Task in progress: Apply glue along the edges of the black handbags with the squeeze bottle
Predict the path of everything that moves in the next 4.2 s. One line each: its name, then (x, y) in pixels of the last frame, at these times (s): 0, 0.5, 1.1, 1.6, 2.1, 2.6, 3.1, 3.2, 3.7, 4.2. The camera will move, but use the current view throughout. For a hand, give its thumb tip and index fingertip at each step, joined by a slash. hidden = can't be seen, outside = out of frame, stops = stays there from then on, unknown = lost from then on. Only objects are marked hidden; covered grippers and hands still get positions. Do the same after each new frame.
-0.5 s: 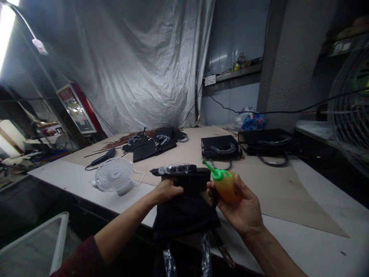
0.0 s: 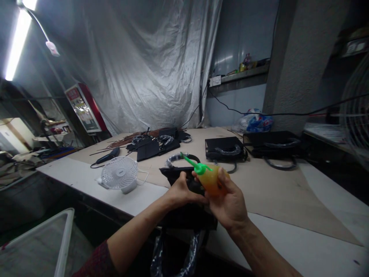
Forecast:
black handbag with wrapped handles: (186, 208) (181, 191) (185, 182) (186, 190) (187, 182) (188, 159) (199, 218) (197, 225) (197, 239) (198, 242)
glue squeeze bottle with green nozzle: (212, 179) (207, 161) (262, 182) (228, 173) (244, 171) (322, 208) (359, 241) (363, 248) (310, 224) (279, 212)
left hand: (206, 199)/(196, 177) (182, 174)/(183, 174) (175, 161)/(176, 157) (207, 185)/(196, 160) (185, 166)/(189, 166) (179, 149)/(182, 143) (205, 164)/(214, 165) (214, 181)/(223, 181) (223, 205)/(225, 203) (222, 204)/(226, 203)
right hand: (218, 169)/(208, 169) (214, 146)/(205, 148) (270, 170)/(246, 170) (238, 158)/(226, 161) (254, 155)/(235, 157) (330, 191)/(309, 188) outside/(341, 213) (366, 234)/(341, 219) (300, 217)/(307, 210) (268, 208)/(274, 206)

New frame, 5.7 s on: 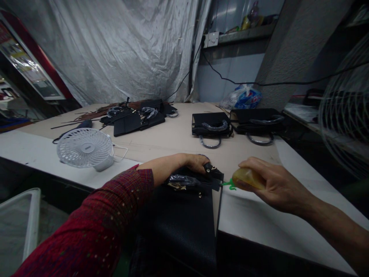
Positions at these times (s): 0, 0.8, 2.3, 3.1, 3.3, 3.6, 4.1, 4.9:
glue squeeze bottle with green nozzle: (248, 179) (247, 176) (254, 185) (256, 199) (257, 198) (259, 209) (258, 206) (266, 243)
right hand: (236, 179)/(237, 173) (236, 177)/(237, 166) (246, 189)/(247, 175) (251, 201)/(247, 188) (251, 201)/(248, 189) (252, 212)/(247, 198) (257, 209)/(251, 199) (261, 246)/(253, 236)

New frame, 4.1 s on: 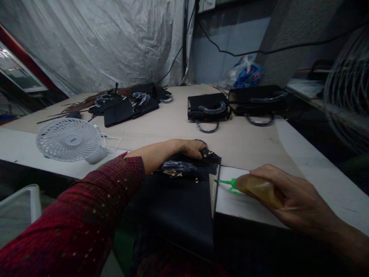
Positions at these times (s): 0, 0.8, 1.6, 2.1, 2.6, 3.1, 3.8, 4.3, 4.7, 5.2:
black handbag with wrapped handles: (178, 200) (175, 201) (173, 200) (171, 197) (183, 171) (194, 165) (188, 193) (185, 198) (183, 203) (183, 201)
glue squeeze bottle with green nozzle: (257, 189) (265, 225) (263, 228) (266, 236) (304, 225) (282, 199) (266, 192) (263, 184) (267, 184) (268, 183)
left hand: (202, 163)/(205, 161) (203, 163)/(204, 161) (202, 162)/(205, 161) (203, 162)/(205, 160) (207, 134)/(209, 129) (204, 134)/(213, 125) (201, 147)/(206, 147) (199, 154)/(207, 153) (192, 163)/(205, 159) (192, 160)/(203, 156)
right hand: (255, 191)/(250, 182) (258, 227)/(251, 219) (261, 231)/(252, 225) (263, 240)/(256, 234) (286, 224)/(286, 206) (279, 199)/(273, 186) (258, 190)/(257, 179) (256, 182)/(258, 173) (249, 184)/(256, 174) (257, 185)/(263, 172)

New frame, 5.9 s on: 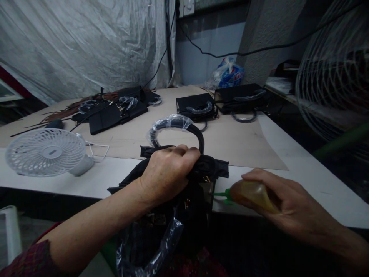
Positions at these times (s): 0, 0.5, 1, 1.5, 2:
glue squeeze bottle with green nozzle: (253, 196) (254, 190) (254, 199) (254, 206) (257, 213)
right hand: (244, 191)/(241, 181) (248, 193)/(245, 180) (253, 203)/(241, 191) (255, 207)/(237, 193) (252, 208)/(236, 196)

